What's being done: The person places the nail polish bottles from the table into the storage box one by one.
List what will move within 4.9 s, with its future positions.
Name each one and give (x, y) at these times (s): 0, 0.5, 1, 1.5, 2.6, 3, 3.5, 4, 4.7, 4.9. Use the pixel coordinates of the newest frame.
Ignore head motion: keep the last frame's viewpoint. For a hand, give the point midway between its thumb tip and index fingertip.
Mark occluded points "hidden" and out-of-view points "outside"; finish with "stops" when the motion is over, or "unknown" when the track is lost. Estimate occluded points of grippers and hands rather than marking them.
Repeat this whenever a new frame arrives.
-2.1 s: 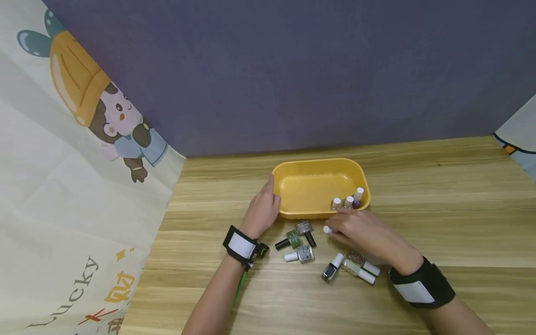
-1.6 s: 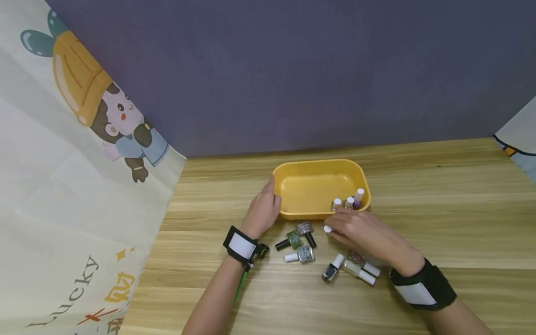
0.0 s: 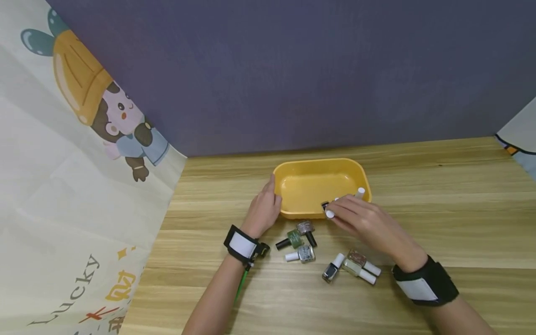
right hand: (334, 218) (334, 213) (332, 210) (329, 209) (331, 205) (335, 196) (336, 197) (326, 208) (309, 230) (306, 235)

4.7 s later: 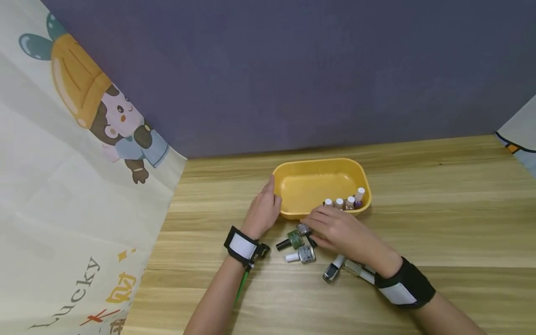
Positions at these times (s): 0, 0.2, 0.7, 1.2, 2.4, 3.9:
pinkish glitter nail polish bottle with black cap: (307, 233) (306, 233) (306, 232) (305, 232) (315, 241) (309, 230)
right hand: (309, 231) (305, 236) (307, 245) (314, 243) (319, 245) (314, 235)

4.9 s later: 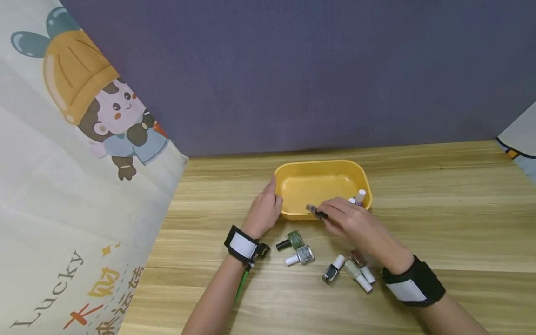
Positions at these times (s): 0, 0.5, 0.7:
pinkish glitter nail polish bottle with black cap: (317, 211) (312, 212) (307, 223)
left hand: (278, 185) (273, 189) (269, 194)
right hand: (323, 218) (319, 219) (314, 228)

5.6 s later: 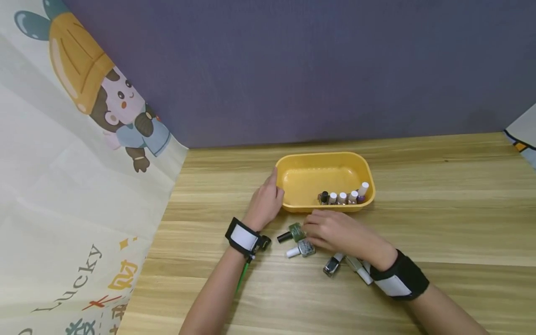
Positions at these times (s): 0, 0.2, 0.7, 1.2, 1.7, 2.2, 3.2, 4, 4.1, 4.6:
silver glitter nail polish bottle with white cap: (301, 249) (301, 249) (302, 249) (309, 244) (308, 247) (313, 242) (325, 233) (329, 227) (330, 226) (333, 217)
right hand: (307, 238) (307, 245) (311, 250) (317, 243) (311, 250) (316, 245) (324, 239) (327, 233) (328, 233) (333, 225)

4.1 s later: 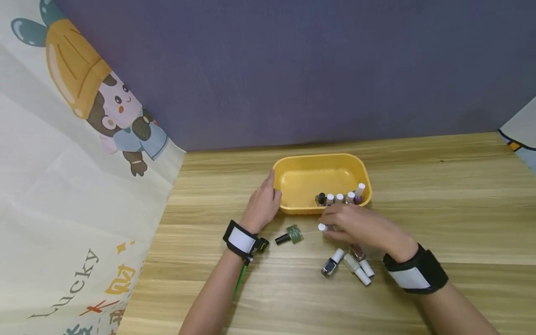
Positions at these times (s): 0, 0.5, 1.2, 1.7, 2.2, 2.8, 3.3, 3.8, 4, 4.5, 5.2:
silver glitter nail polish bottle with white cap: (327, 227) (330, 218) (340, 206) (347, 200) (354, 194) (358, 186) (361, 182) (363, 178) stops
right hand: (325, 234) (330, 226) (340, 213) (350, 205) (357, 197) (362, 190) (365, 185) (367, 182) (368, 179) stops

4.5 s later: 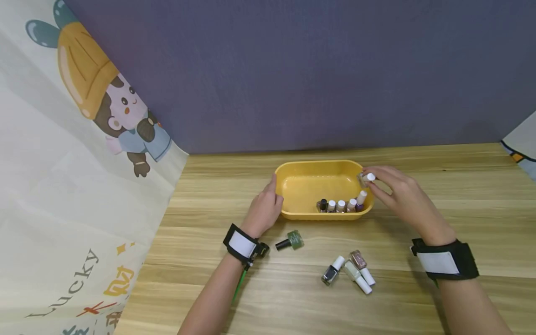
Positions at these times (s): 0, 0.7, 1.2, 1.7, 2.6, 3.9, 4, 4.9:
silver glitter nail polish bottle with white cap: (367, 179) (366, 181) (363, 184) (361, 187) (357, 191) stops
right hand: (369, 180) (369, 181) (367, 185) (366, 187) (365, 192) (364, 183) (362, 184) (338, 227)

